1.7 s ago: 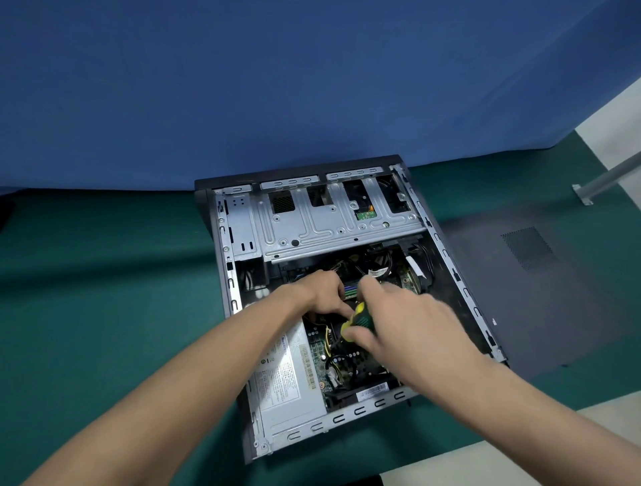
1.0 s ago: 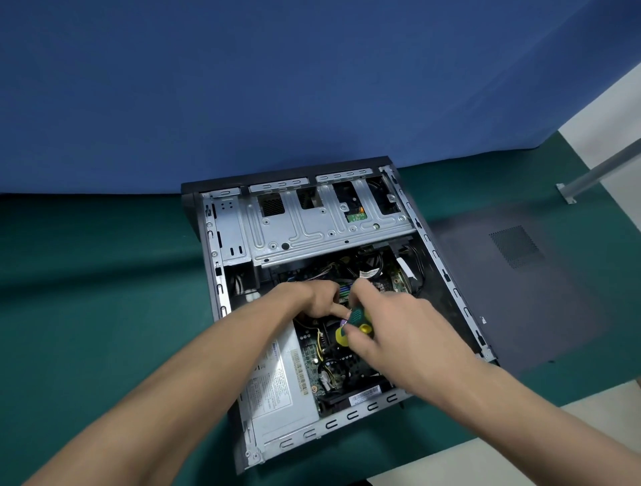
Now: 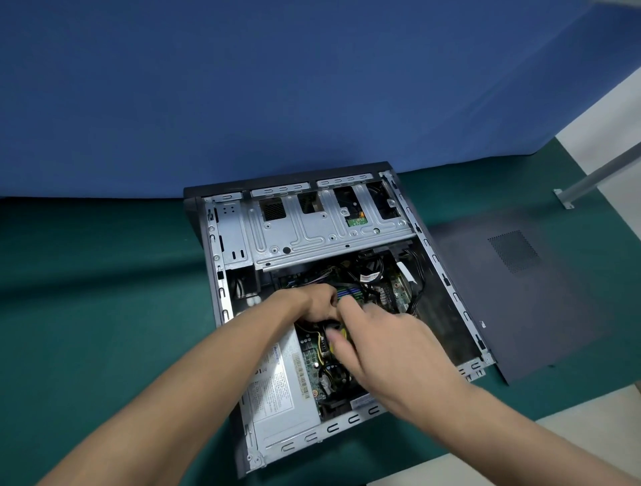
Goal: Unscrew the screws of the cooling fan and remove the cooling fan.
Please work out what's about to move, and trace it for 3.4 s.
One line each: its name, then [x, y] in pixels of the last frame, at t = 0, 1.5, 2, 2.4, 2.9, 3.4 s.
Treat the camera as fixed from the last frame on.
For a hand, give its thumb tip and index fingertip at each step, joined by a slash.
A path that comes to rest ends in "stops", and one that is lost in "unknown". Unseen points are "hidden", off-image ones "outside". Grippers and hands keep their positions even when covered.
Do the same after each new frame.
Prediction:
green and yellow screwdriver: [340, 336] [354, 330] [338, 335] [343, 336] [344, 336] [345, 331]
right hand: [324, 325]/[338, 306] [337, 302]/[364, 299] [329, 327]/[338, 309] [331, 340]/[336, 317] [333, 313]/[349, 305] [334, 308]/[352, 297]

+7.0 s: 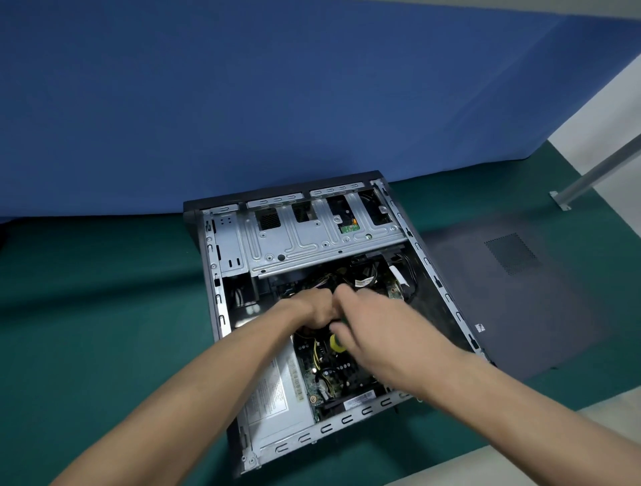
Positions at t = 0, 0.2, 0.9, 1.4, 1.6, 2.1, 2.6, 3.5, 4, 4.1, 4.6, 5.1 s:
green and yellow screwdriver: [338, 343] [344, 334] [333, 356] [334, 350] [350, 334] [358, 336] hidden hidden hidden hidden hidden [376, 353]
left hand: [330, 312]/[325, 312] [337, 312]/[325, 315] [335, 314]/[321, 319] [328, 320]/[319, 327] [327, 313]/[324, 312] [345, 359]/[372, 302] [379, 349]/[349, 333] [368, 351]/[328, 338] [377, 337]/[331, 350] [360, 350]/[350, 328] [390, 357]/[351, 330] [328, 302]/[324, 296]
right hand: [325, 321]/[337, 309] [338, 328]/[337, 306] [331, 360]/[325, 340] [320, 345]/[317, 328] [322, 322]/[350, 320] [334, 348]/[344, 330] [329, 360]/[322, 343] [309, 372]/[311, 359] [322, 365]/[327, 369] [317, 365]/[321, 356] [328, 367]/[334, 353] [365, 356]/[372, 335]

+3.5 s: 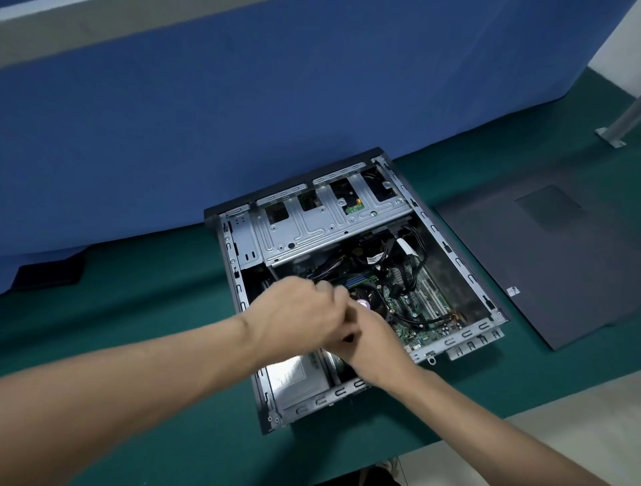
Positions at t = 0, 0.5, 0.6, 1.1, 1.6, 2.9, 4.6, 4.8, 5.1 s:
green and yellow screwdriver: hidden hidden hidden hidden [374, 319] [373, 231] [384, 263] [380, 261] [372, 262]
black cooling fan with heatsink: [365, 304] [365, 304] [365, 304] [365, 304] [365, 304] [331, 284] [365, 295] [361, 292] [356, 293]
left hand: [359, 316]/[325, 309] [368, 303]/[325, 318] [353, 316]/[344, 299] [380, 319]/[343, 299] [336, 280]/[334, 275] [346, 316]/[327, 252] unknown
right hand: [315, 342]/[315, 330] [328, 335]/[331, 338] [326, 337]/[325, 327] [331, 335]/[335, 323] [366, 324]/[367, 303] [340, 240]/[354, 245] [362, 270]/[383, 264] [357, 269]/[379, 267] [354, 272]/[376, 274]

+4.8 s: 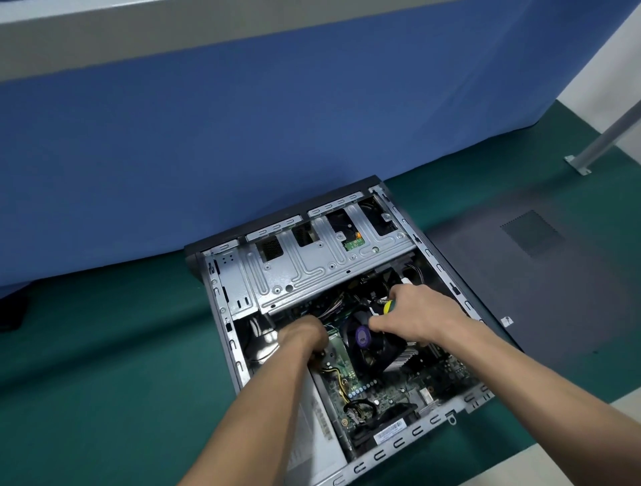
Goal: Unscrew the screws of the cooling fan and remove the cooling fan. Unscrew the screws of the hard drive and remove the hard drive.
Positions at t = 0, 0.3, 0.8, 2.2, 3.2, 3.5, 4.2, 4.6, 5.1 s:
green and yellow screwdriver: [389, 307] [380, 308] [381, 307] [516, 224] [462, 234] [469, 226] [477, 213] [543, 165] [416, 196]
black cooling fan with heatsink: [369, 341] [364, 342] [372, 343] [470, 230] [434, 241] [440, 230] [458, 221] [451, 239] [451, 239]
left hand: [312, 341]/[311, 348] [307, 345]/[306, 349] [309, 335]/[303, 332] [430, 209]/[446, 218] [416, 224]/[420, 232] [417, 224]/[419, 233] [426, 218]/[422, 228] [494, 218]/[495, 228] [369, 257]/[368, 232]
right hand: [366, 317]/[386, 311] [362, 320]/[385, 320] [363, 322]/[392, 324] [502, 257]/[484, 203] [459, 253]/[443, 213] [472, 230]/[458, 204] [465, 212]/[474, 200] [527, 107]/[519, 104] [411, 154]/[435, 158]

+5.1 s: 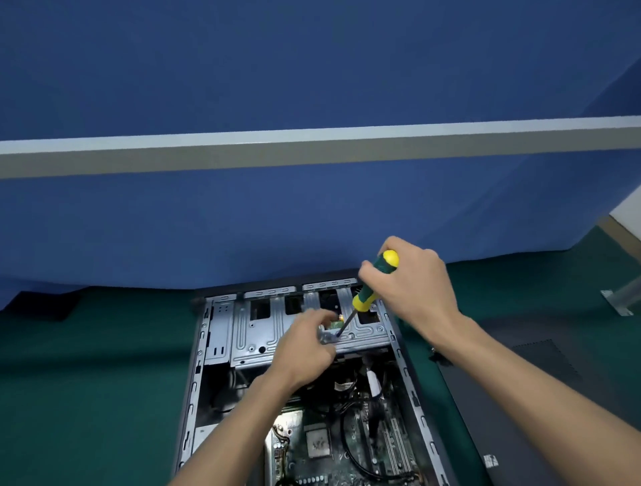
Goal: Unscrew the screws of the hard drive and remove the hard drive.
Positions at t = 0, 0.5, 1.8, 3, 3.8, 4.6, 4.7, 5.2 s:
green and yellow screwdriver: [365, 298] [353, 283] [325, 275] [316, 277] [314, 278] [315, 276] stops
left hand: [334, 341]/[340, 317] [320, 323]/[316, 306] [323, 324]/[321, 308] [323, 311]/[323, 302] stops
right hand: [365, 262]/[386, 270] [360, 255]/[375, 265] [324, 228]/[340, 239] [302, 250]/[308, 241] [293, 254]/[313, 248] [306, 255]/[301, 244] [298, 245]/[308, 247] [305, 261]/[303, 239]

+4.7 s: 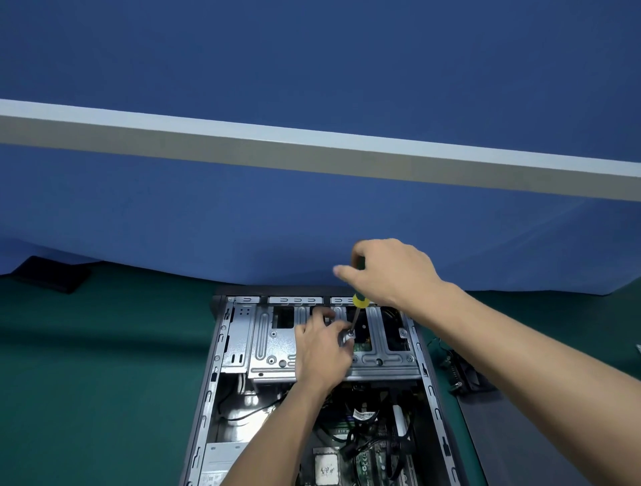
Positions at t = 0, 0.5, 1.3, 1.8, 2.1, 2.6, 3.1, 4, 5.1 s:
green and yellow screwdriver: [361, 299] [357, 295] [364, 301] [361, 300] [363, 299] [396, 294] [416, 341] [489, 378] [444, 394]
left hand: [351, 335]/[350, 322] [351, 335]/[351, 322] [351, 336]/[350, 322] [351, 336]/[351, 324] [353, 331]/[351, 322] [354, 330]/[354, 326] [345, 335]/[345, 317] [400, 339]/[403, 357] [434, 353]/[422, 366]
right hand: [345, 262]/[354, 265] [350, 280]/[349, 256] [348, 257]/[366, 260] [347, 273]/[343, 259] [355, 276]/[352, 259] [409, 275]/[409, 271] [433, 353]/[442, 336] [458, 377]/[464, 385] [443, 394]/[445, 402]

